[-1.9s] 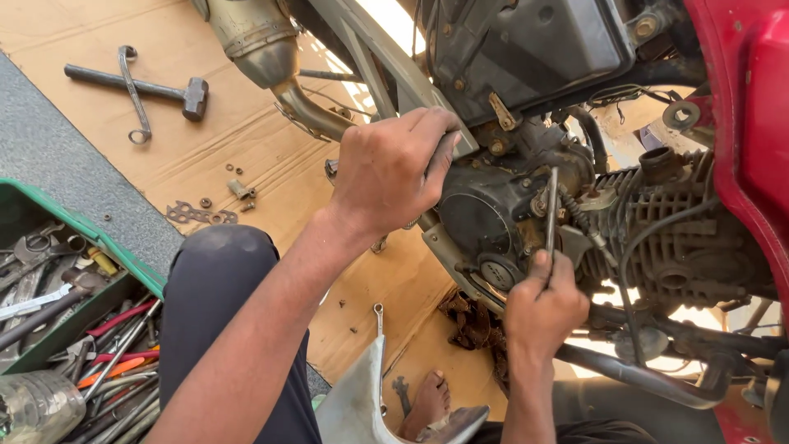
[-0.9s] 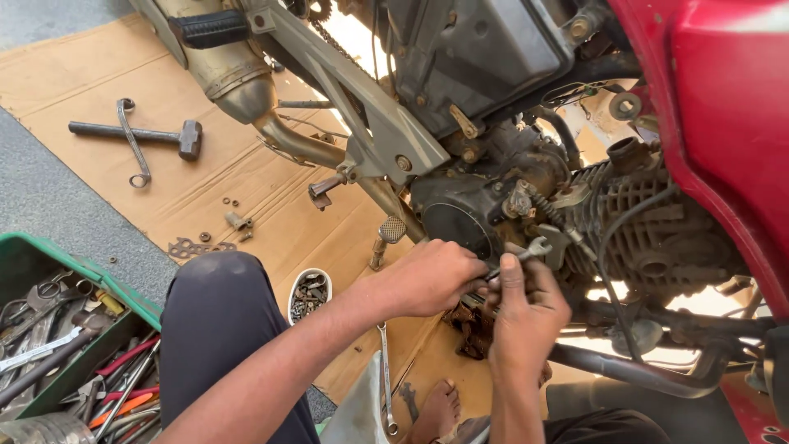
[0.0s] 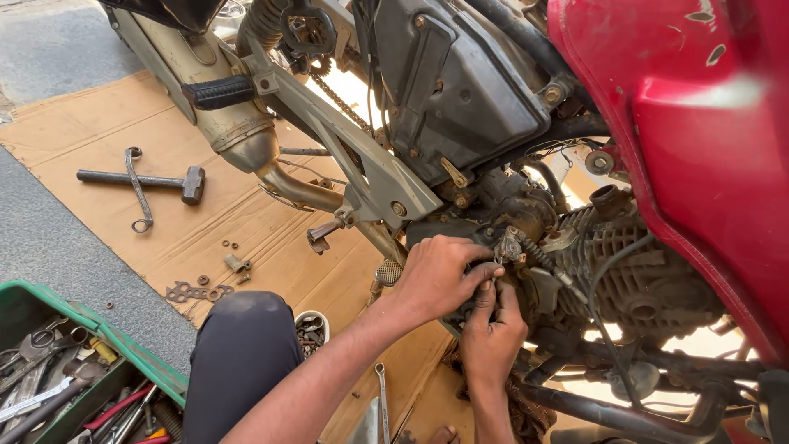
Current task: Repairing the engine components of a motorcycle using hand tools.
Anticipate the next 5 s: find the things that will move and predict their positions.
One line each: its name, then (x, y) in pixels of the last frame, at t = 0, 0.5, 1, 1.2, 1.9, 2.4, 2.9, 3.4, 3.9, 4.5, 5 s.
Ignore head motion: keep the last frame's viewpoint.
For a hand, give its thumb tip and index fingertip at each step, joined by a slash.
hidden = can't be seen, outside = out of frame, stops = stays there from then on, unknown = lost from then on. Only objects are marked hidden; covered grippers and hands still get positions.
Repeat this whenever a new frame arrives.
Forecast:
small open-end steel spanner: (485, 290) (482, 288) (476, 298) (474, 302) (485, 317) (505, 269) (521, 248) (525, 241) (542, 184) (500, 206) (494, 196)
left hand: (499, 270)/(485, 265) (498, 265)/(490, 259) (497, 266)/(490, 256) (497, 266)/(490, 256) (496, 260)/(491, 253) (487, 238)/(482, 236) (476, 238)/(473, 236) (550, 247)/(550, 214) (564, 184)/(549, 181) (508, 172)/(481, 178) (482, 229)/(505, 211)
right hand: (489, 282)/(487, 277) (488, 275)/(478, 268) (489, 274)/(474, 265) (493, 276)/(473, 278) (502, 269)/(488, 282) (511, 252)/(500, 240) (555, 226)/(582, 226) (543, 225)/(530, 215) (488, 380)/(469, 385) (482, 390)/(467, 392) (487, 386)/(472, 387)

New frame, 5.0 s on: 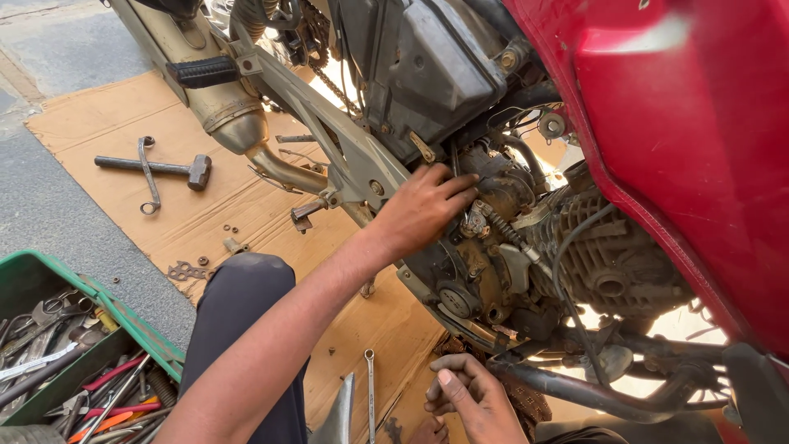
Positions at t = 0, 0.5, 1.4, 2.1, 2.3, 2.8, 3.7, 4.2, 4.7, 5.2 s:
small open-end steel spanner: (455, 173) (453, 172) (458, 171) (456, 176) (457, 179) (454, 168) (478, 161) (489, 150) (477, 153) (470, 149)
left hand: (443, 206)/(466, 189) (456, 199)/(466, 187) (455, 198)/(467, 188) (457, 218)/(472, 202) (462, 220)/(475, 205) (472, 178)/(437, 199) (484, 183)/(465, 187) (485, 190)/(470, 178) (483, 175)/(467, 178) (478, 173)/(459, 180)
right hand: (447, 367)/(435, 369) (449, 371)/(441, 368) (442, 378)/(443, 369) (433, 380)/(439, 366) (431, 383)/(438, 366) (428, 386)/(436, 363) (417, 397)/(425, 370) (418, 397)/(423, 367) (419, 398)/(425, 368) (421, 390)/(425, 361)

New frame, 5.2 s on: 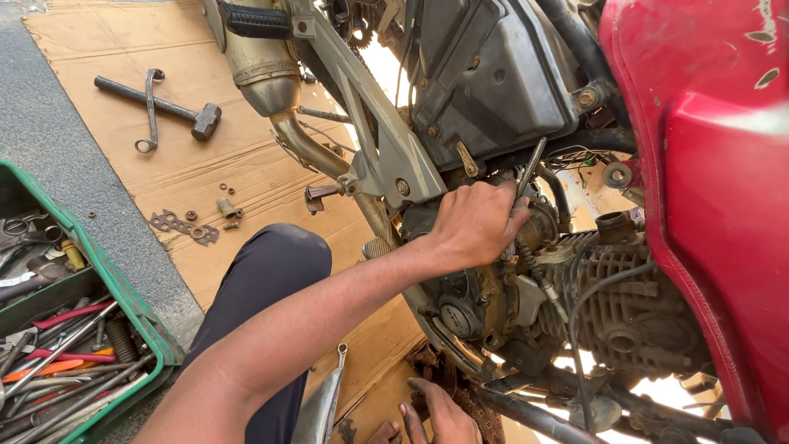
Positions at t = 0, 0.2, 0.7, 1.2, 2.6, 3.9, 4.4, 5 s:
small open-end steel spanner: (525, 181) (526, 180) (525, 180) (520, 179) (486, 370) (486, 310) (484, 320) (465, 307)
left hand: (529, 208)/(504, 209) (528, 205)/(503, 209) (532, 200)/(503, 216) (526, 198)/(498, 219) outside (500, 284)/(493, 271) (511, 274)/(495, 266) (497, 275)/(487, 259)
right hand: (406, 405)/(415, 376) (406, 404)/(414, 375) (409, 406)/(419, 376) (406, 411)/(417, 380) (478, 351)/(440, 357) (483, 294)/(477, 281) (514, 292)/(500, 298) (470, 298)/(460, 284)

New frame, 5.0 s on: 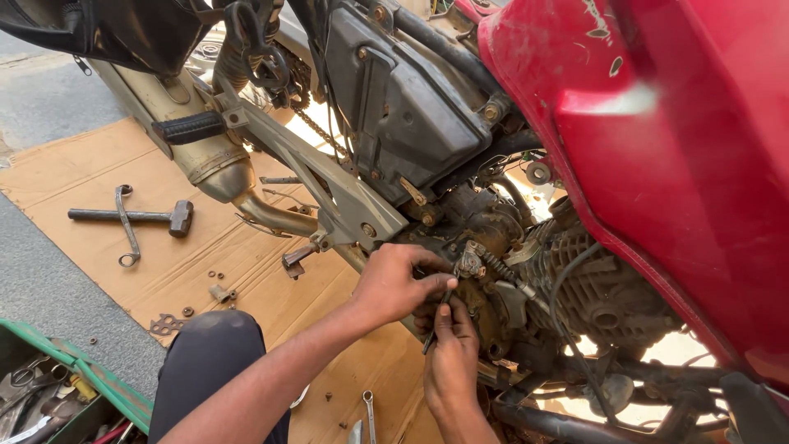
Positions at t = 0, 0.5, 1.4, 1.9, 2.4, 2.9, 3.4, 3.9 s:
small open-end steel spanner: (439, 314) (456, 307) (497, 307) (434, 330) (443, 325) (454, 331) (473, 324) (484, 311)
left hand: (452, 278)/(443, 264) (461, 287)/(458, 274) (467, 275)/(461, 276) (459, 275)/(451, 266) (463, 266)/(450, 267) (466, 253)/(450, 286) (455, 271)/(446, 260) (459, 263)/(449, 260)
right hand: (445, 304)/(434, 294) (452, 300)/(447, 279) (493, 284)/(481, 292) (433, 323)/(421, 327) (438, 318)/(427, 319) (453, 316)/(438, 322) (473, 314)/(460, 307) (480, 311)/(467, 305)

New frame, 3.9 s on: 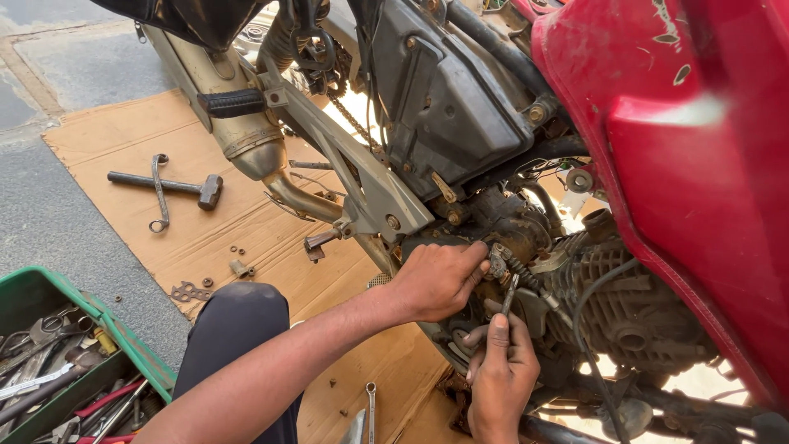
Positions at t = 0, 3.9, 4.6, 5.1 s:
short sledge hammer with dark metal handle: (174, 186) (203, 194) (465, 364) (450, 401)
left hand: (486, 266)/(475, 263) (219, 193)/(183, 194) (532, 382)/(461, 385) outside

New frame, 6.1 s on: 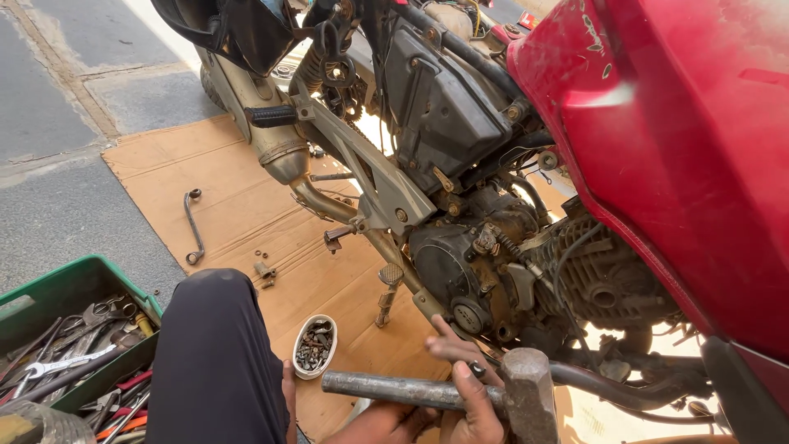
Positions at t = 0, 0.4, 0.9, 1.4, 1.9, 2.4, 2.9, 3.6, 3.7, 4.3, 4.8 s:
small open-end steel spanner: (476, 369) (441, 290) (446, 272) (454, 280) (447, 279) (439, 270) (438, 263) (442, 274) stops
short sledge hammer with dark metal handle: (450, 396) (483, 376) (490, 417) (500, 376) (511, 331) (525, 302) (527, 299) (515, 304) (523, 294) (514, 288) (522, 286)
left hand: (429, 413)/(433, 397) (412, 312)/(418, 318) (445, 278)/(446, 296) (451, 281)/(450, 309) (440, 282)/(440, 309) (434, 272)/(437, 300) (434, 263)/(434, 290) (436, 278)/(440, 304) (437, 278)/(441, 304) (437, 280)/(443, 309) (438, 281)/(446, 310)
right hand: (460, 363)/(442, 356) (524, 417)/(551, 382) (541, 408)/(513, 416) unknown

